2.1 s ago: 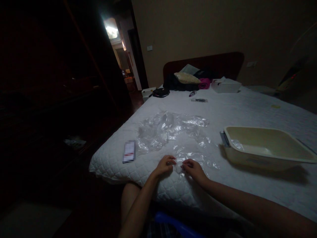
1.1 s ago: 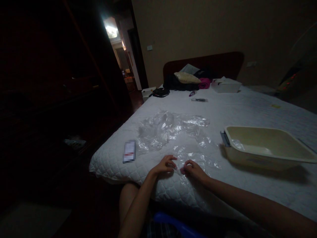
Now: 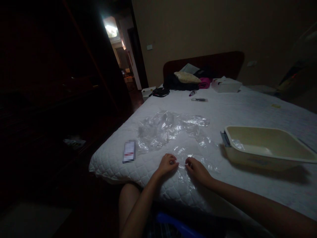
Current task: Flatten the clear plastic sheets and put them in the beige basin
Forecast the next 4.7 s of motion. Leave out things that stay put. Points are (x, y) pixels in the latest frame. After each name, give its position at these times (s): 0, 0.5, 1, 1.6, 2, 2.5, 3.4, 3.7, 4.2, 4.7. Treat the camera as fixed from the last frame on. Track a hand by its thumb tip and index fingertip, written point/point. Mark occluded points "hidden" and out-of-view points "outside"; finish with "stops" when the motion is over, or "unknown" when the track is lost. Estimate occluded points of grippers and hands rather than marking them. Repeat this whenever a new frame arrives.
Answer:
left hand: (178, 164)/(176, 165) (178, 172)/(180, 170) (172, 176)/(179, 171) (171, 176)/(177, 172) (171, 176)/(177, 172) (171, 176)/(177, 170) (171, 174)/(177, 168) stops
right hand: (187, 165)/(186, 164) (188, 166)/(185, 165) (187, 171)/(184, 172) (180, 189)/(176, 190) (180, 182)/(177, 183) (183, 181)/(181, 182) (183, 159)/(181, 158) (184, 157)/(181, 158) (182, 154)/(180, 154) (180, 168)/(177, 162)

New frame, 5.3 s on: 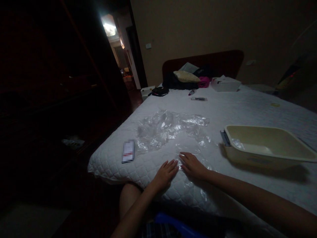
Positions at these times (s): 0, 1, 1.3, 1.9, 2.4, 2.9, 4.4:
left hand: (169, 177)/(180, 167) (171, 175)/(178, 166) (176, 175)/(182, 168) (180, 176)/(185, 170) (182, 176)/(186, 171) (185, 179)/(188, 176) (184, 178)/(188, 175)
right hand: (183, 166)/(179, 156) (192, 175)/(187, 173) (195, 201)/(192, 201) (193, 177)/(190, 177) (191, 159)/(191, 160) (194, 164)/(195, 167) (193, 163)/(189, 161)

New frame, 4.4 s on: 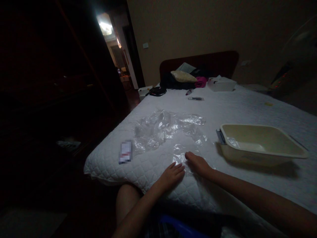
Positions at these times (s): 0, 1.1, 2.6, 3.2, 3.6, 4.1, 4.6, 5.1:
right hand: (190, 162)/(186, 160) (186, 164)/(181, 160) (209, 186)/(199, 177) (201, 170)/(196, 167) (199, 162)/(195, 159) (197, 169)/(193, 164) (195, 168)/(191, 167) (192, 167)/(188, 166)

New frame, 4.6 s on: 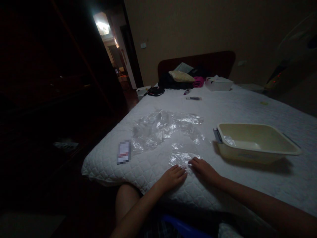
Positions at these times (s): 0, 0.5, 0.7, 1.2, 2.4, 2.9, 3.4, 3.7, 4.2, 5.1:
left hand: (183, 179)/(187, 175) (183, 179)/(187, 175) (183, 178)/(187, 175) (182, 179)/(187, 176) (180, 174)/(184, 171) (191, 177)/(195, 170) (193, 180)/(197, 171) stops
right hand: (193, 167)/(188, 165) (190, 166)/(186, 164) (188, 168)/(182, 165) (187, 168)/(181, 166) (213, 167)/(207, 164) (210, 166)/(204, 162) (203, 161)/(198, 158) (198, 158)/(196, 153) (197, 159)/(195, 159) (196, 161)/(194, 160)

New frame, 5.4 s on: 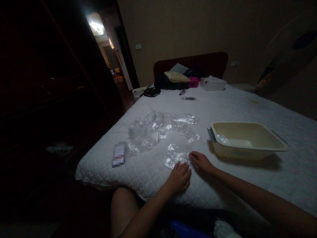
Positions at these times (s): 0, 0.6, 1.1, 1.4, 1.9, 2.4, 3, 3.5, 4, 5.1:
left hand: (190, 181)/(192, 171) (189, 180)/(192, 172) (165, 154)/(165, 155) (168, 151)/(167, 153) (169, 153)/(168, 151) (169, 152)/(169, 153) (165, 150)/(165, 147) (170, 150)/(170, 152) (165, 154)/(163, 155) (169, 157)/(166, 155)
right hand: (191, 156)/(189, 158) (189, 164)/(188, 163) (197, 150)/(194, 149) (193, 150)/(193, 153) (190, 151)/(191, 150) (191, 151)/(191, 152) (193, 149)/(190, 147) (184, 150)/(182, 150) (189, 150)/(192, 153) (187, 154)/(190, 155)

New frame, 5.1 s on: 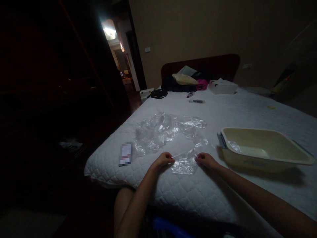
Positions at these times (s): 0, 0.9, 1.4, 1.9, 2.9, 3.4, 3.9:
left hand: (176, 161)/(172, 159) (174, 165)/(174, 158) (174, 163)/(174, 159) (173, 163)/(173, 159) (171, 166)/(174, 167) (173, 177)/(176, 171) (172, 183)/(177, 172)
right hand: (195, 159)/(198, 160) (195, 163)/(196, 159) (197, 163)/(198, 163) (194, 158)/(194, 157) (201, 170)/(197, 171) (202, 167)/(195, 166) (187, 182)/(182, 167)

